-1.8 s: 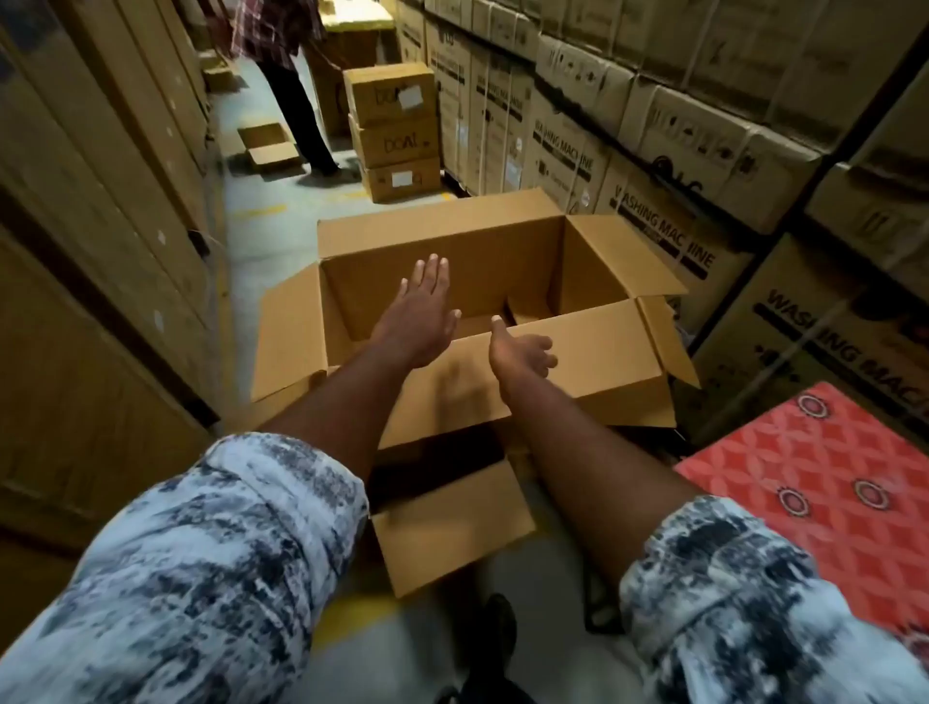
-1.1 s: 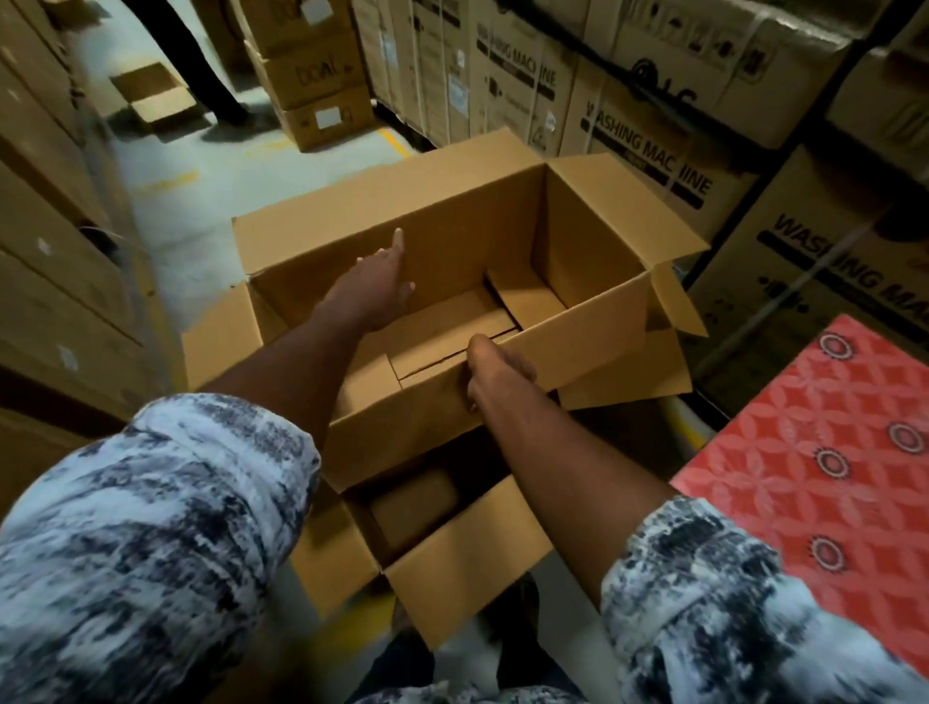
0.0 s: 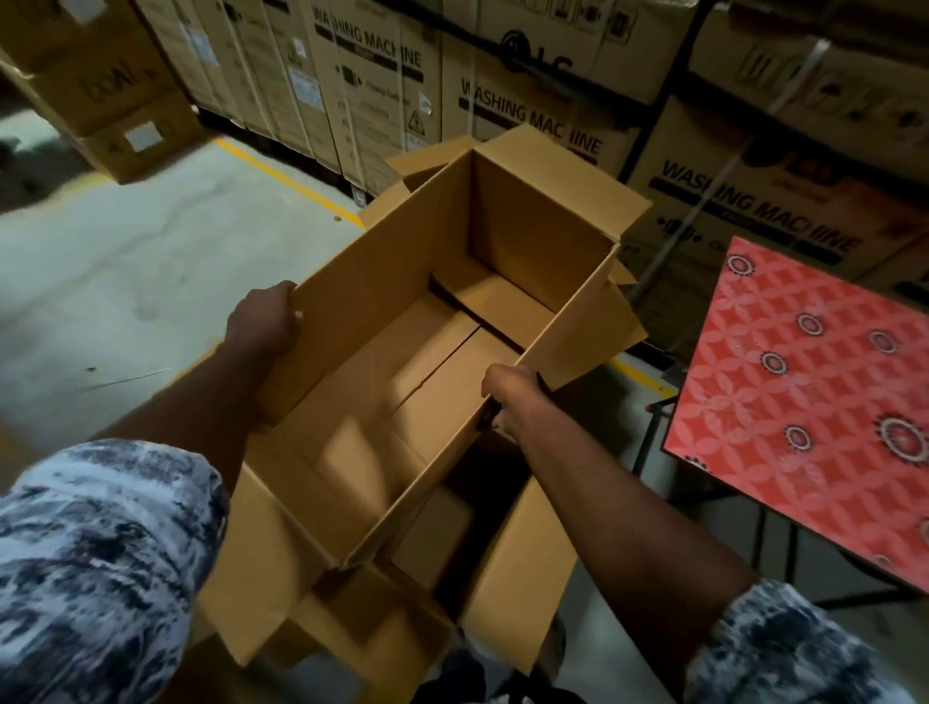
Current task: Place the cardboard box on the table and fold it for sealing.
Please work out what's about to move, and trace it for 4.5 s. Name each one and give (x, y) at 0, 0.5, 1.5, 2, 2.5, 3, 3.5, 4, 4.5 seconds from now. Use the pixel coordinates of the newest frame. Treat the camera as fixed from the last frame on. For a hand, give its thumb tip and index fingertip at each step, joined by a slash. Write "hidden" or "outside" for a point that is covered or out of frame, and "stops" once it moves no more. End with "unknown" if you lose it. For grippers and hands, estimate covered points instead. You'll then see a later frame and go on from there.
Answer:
long brown cardboard box: (421, 363) (522, 358) outside outside outside outside outside outside outside
left hand: (295, 312)/(289, 296) (415, 269)/(407, 257) (876, 390)/(857, 371) outside outside outside outside outside/(887, 410) (820, 300)/(803, 296)
right hand: (483, 388)/(497, 376) (614, 362)/(629, 354) outside outside outside outside outside outside outside

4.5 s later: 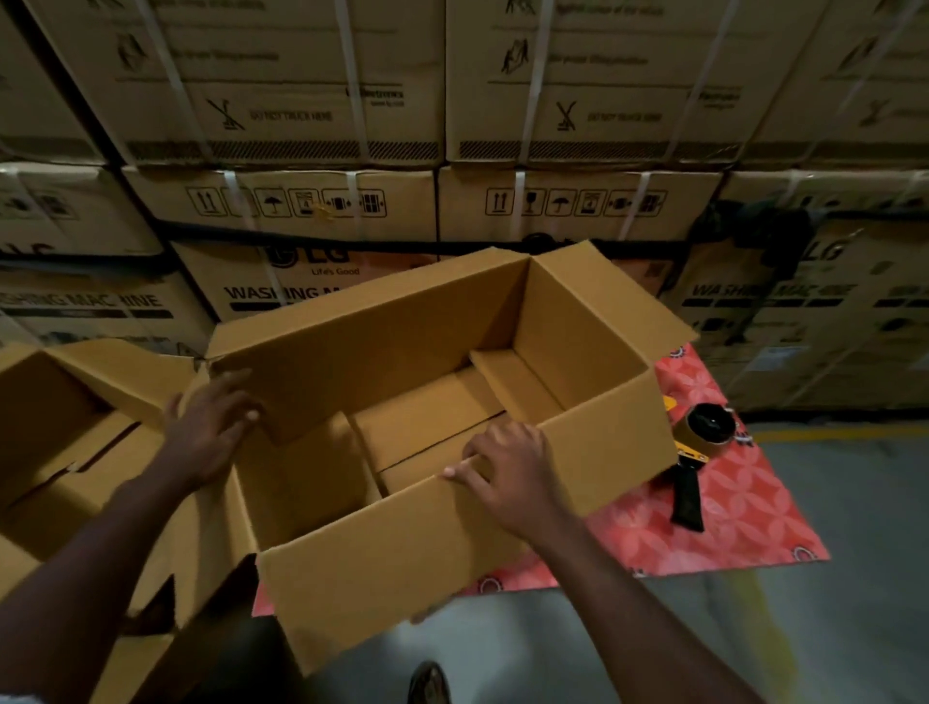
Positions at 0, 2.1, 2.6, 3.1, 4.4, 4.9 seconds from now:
long brown cardboard box: (436, 428) hidden (504, 406) (491, 412) (495, 419) (500, 405)

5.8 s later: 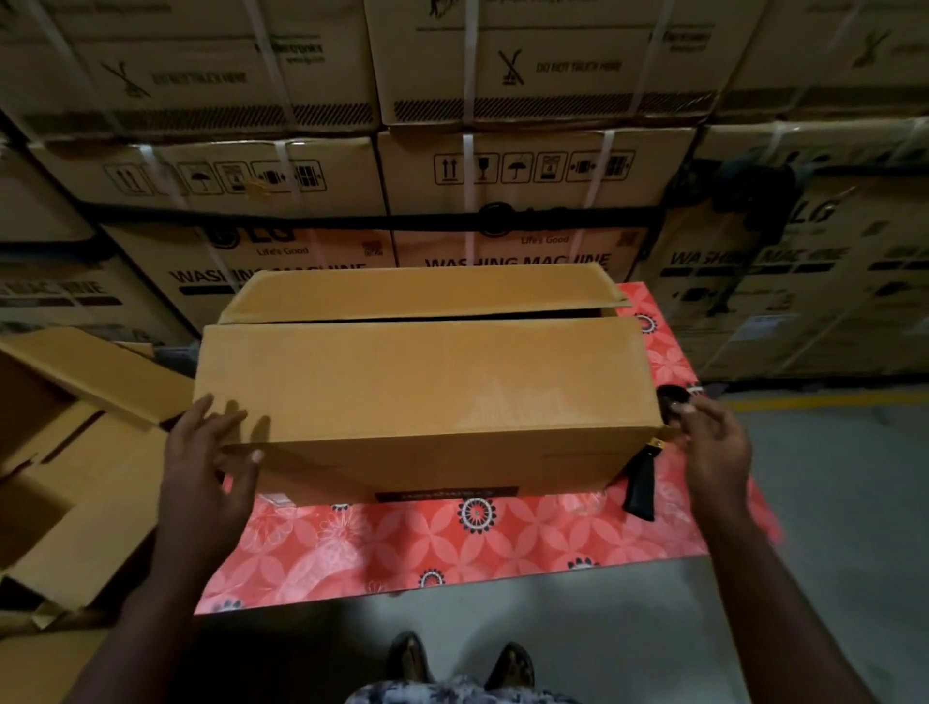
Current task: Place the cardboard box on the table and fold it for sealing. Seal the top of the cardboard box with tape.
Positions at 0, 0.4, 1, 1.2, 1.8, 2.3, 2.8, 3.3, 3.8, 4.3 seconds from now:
long brown cardboard box: (428, 380) (435, 384) (435, 384) (459, 380) (485, 380) (485, 380) (485, 380) (485, 380) (485, 380) (487, 370)
yellow and black tape dispenser: (656, 443) (662, 436) (744, 343) (790, 240) (338, 268) (271, 258) (268, 279) (272, 289) (270, 292) (309, 297)
left hand: (256, 458)/(249, 412) (318, 502)/(309, 464) (256, 401)/(180, 389) (298, 411)/(230, 402) (302, 311)/(334, 313) (242, 324)/(265, 327) (236, 329)/(256, 330) (247, 360)/(255, 354) (249, 372)/(255, 349) (270, 383)/(263, 347)
right hand: (682, 408)/(684, 402) (621, 478)/(636, 496) (692, 385)/(696, 409) (731, 305)/(738, 307) (403, 314)/(400, 287) (327, 307)/(321, 285) (345, 343)/(347, 306) (350, 347)/(352, 309) (336, 339)/(352, 320) (378, 323)/(393, 315)

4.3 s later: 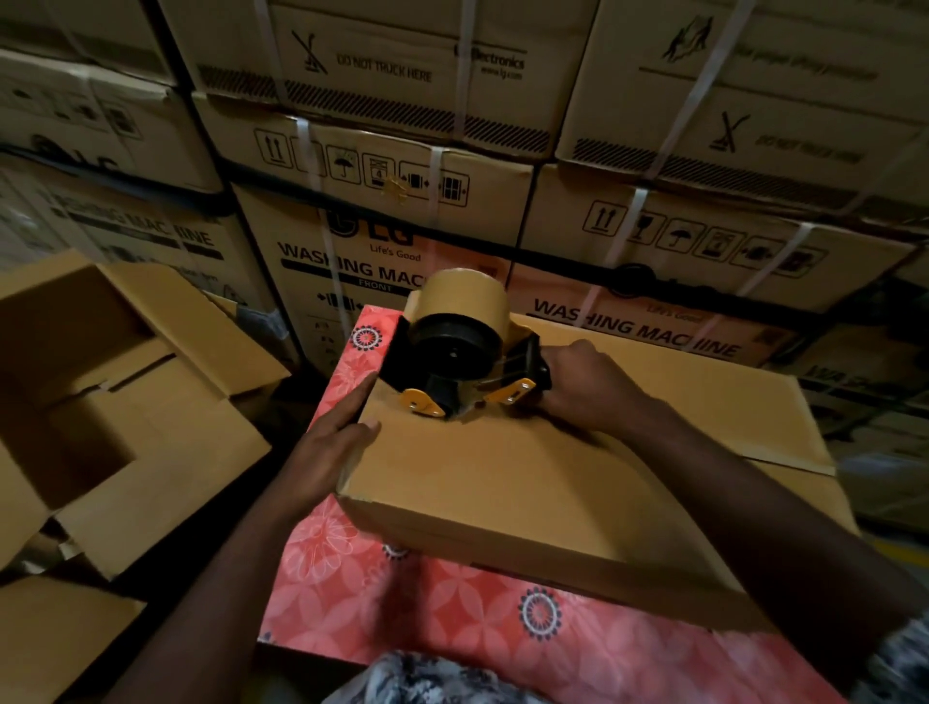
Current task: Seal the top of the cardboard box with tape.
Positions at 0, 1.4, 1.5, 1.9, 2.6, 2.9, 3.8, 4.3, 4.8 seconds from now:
long brown cardboard box: (595, 457) (565, 452) (563, 451) (565, 454) (541, 448) (542, 447) (512, 435) stops
yellow and black tape dispenser: (462, 356) (610, 387) (610, 387) (757, 412) (765, 419) (888, 447) (897, 458) outside (825, 538)
left hand: (379, 425)/(377, 378) (570, 449)/(545, 403) (566, 448)/(542, 407) (567, 445)/(540, 397) (716, 489)/(674, 435) (711, 486)/(676, 435) (890, 566)/(827, 464) (890, 559)/(825, 458) (890, 556)/(826, 458)
right hand: (512, 391)/(530, 384) (657, 422)/(681, 420) (660, 423)/(682, 420) (810, 452)/(812, 449) (822, 466)/(831, 465) outside (911, 502)/(917, 500) outside (869, 563)/(866, 544)

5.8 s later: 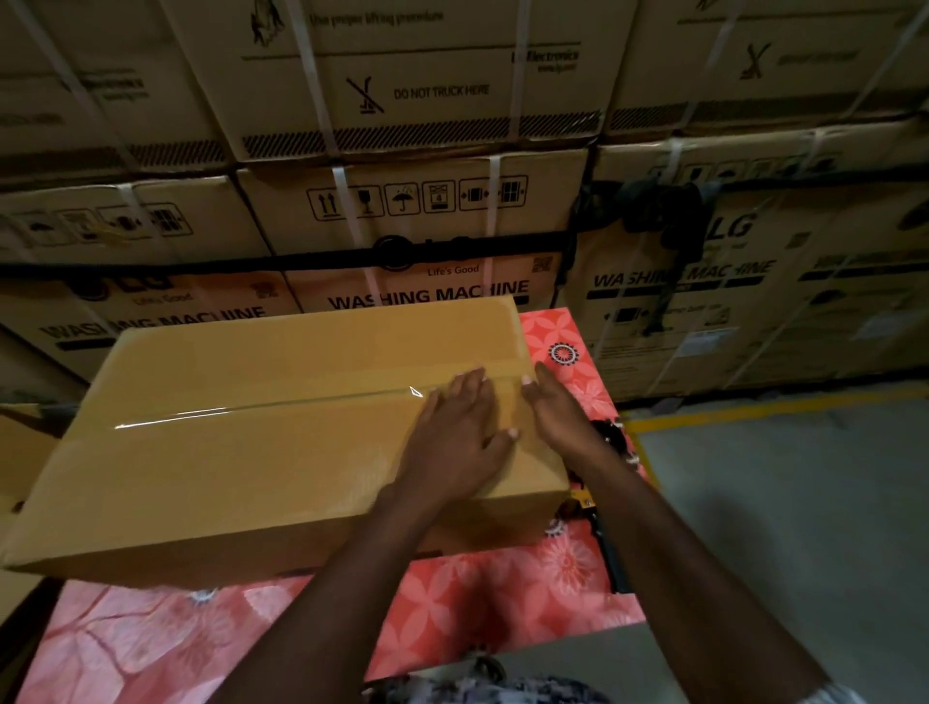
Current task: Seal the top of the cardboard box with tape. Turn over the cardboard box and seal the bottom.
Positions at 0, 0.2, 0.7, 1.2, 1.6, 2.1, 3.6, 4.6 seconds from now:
long brown cardboard box: (305, 433) (307, 431) (316, 427) (331, 429) (337, 428) (335, 430) (299, 439) (384, 446)
left hand: (516, 427)/(491, 374) (425, 420)/(390, 377) (351, 430)/(349, 385) (230, 439)/(254, 393) (109, 436)/(99, 396) (73, 442)/(103, 431) (102, 564)/(62, 560) (267, 615)/(226, 623)
right hand: (523, 381)/(515, 373) (535, 383)/(536, 352) (404, 404)/(436, 363) (251, 429)/(283, 381) (191, 431)/(253, 381) (66, 468)/(134, 402) (290, 673)/(247, 596) (517, 572)/(547, 484)

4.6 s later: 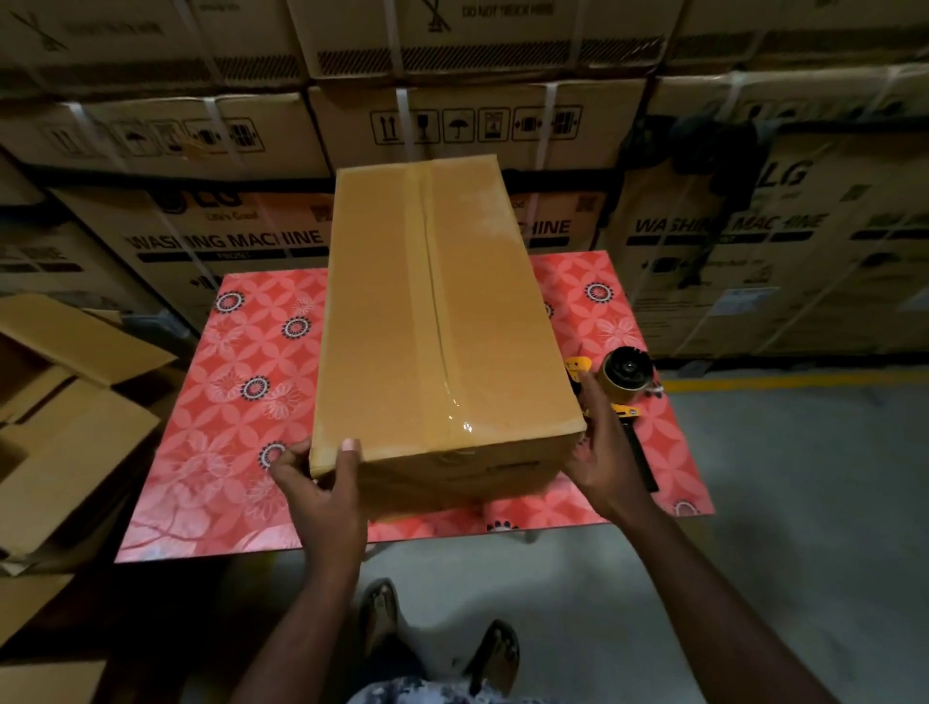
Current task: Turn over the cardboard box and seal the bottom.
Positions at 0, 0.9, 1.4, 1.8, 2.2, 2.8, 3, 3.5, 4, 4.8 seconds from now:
yellow and black tape dispenser: (621, 399) (676, 255) (504, 361) (429, 380) (380, 400) (373, 415) (365, 424) (363, 430) (429, 411) (497, 397)
left hand: (345, 444)/(313, 446) (387, 425)/(392, 414) (408, 473)/(410, 448) (338, 464)/(354, 468) (271, 457)/(286, 463) (330, 473)/(351, 487) (321, 465)/(325, 475) (319, 439)/(321, 424) (322, 446)/(305, 433) (440, 487)/(413, 428)
right hand: (548, 448)/(580, 379) (598, 332)/(609, 339) (514, 425)/(514, 416) (470, 425)/(465, 419) (435, 430)/(451, 418) (432, 429)/(449, 418) (433, 433)/(450, 431) (432, 440)/(464, 438) (501, 420)/(526, 416) (559, 416)/(582, 421)

